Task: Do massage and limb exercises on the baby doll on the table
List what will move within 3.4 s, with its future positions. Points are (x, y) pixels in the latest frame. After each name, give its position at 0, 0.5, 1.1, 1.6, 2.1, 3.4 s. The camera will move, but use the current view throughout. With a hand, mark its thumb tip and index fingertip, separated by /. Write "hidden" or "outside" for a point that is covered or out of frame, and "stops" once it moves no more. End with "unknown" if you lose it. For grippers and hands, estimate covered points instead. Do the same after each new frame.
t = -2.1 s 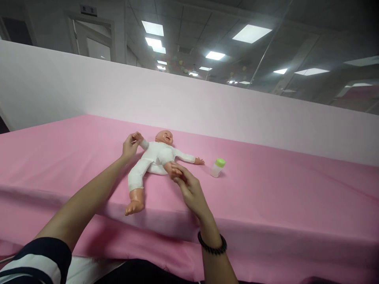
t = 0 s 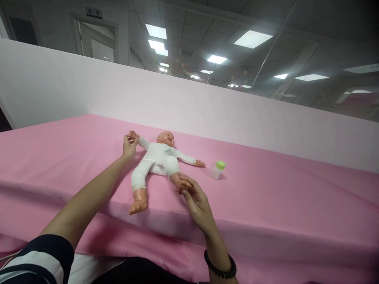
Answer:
left hand: (138, 139)/(133, 137) (144, 143)/(142, 138) (137, 139)/(133, 137) (141, 142)/(139, 139) (135, 139)/(131, 139) (147, 147)/(149, 143)
right hand: (183, 188)/(179, 176) (171, 170)/(168, 159) (179, 188)/(174, 175) (169, 172)/(165, 161) (180, 198)/(174, 186) (170, 174)/(165, 162)

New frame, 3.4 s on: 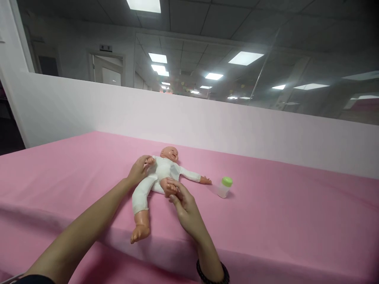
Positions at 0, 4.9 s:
right hand: (172, 195)/(166, 181) (164, 144)/(183, 144)

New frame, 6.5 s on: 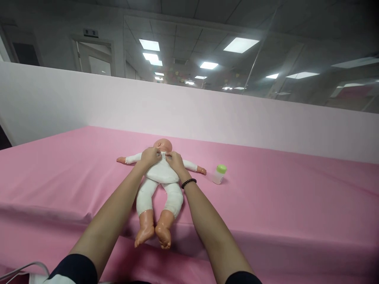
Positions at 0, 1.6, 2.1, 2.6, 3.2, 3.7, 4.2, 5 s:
left hand: (161, 155)/(161, 155) (160, 164)/(160, 165) unknown
right hand: (167, 157)/(164, 155) (164, 164)/(165, 165) (164, 169)/(164, 170) unknown

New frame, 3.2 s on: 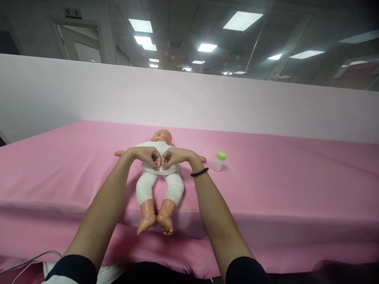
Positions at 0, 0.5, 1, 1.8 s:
left hand: (156, 170)/(158, 168) (158, 166)/(158, 164) (158, 160)/(158, 160) (159, 151)/(160, 152)
right hand: (165, 170)/(164, 167) (164, 167)/(163, 165) (166, 161)/(163, 161) (166, 151)/(169, 153)

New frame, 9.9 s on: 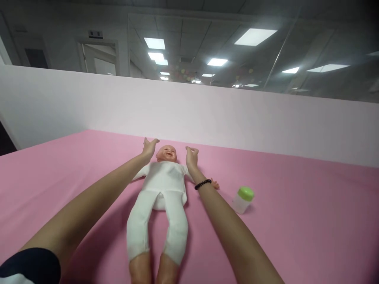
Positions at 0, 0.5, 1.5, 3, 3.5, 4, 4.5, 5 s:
left hand: (159, 140)/(145, 137) (166, 146)/(166, 143) (167, 148)/(165, 146) (167, 148)/(165, 146) (167, 148)/(165, 146) (167, 148)/(165, 146) (165, 150)/(163, 144) (166, 158)/(164, 145)
right hand: (187, 146)/(190, 148) (175, 147)/(171, 146) (171, 150)/(171, 146) (171, 150)/(171, 146) (171, 150)/(171, 146) (171, 150)/(170, 146) (169, 151)/(171, 144) (168, 159)/(170, 144)

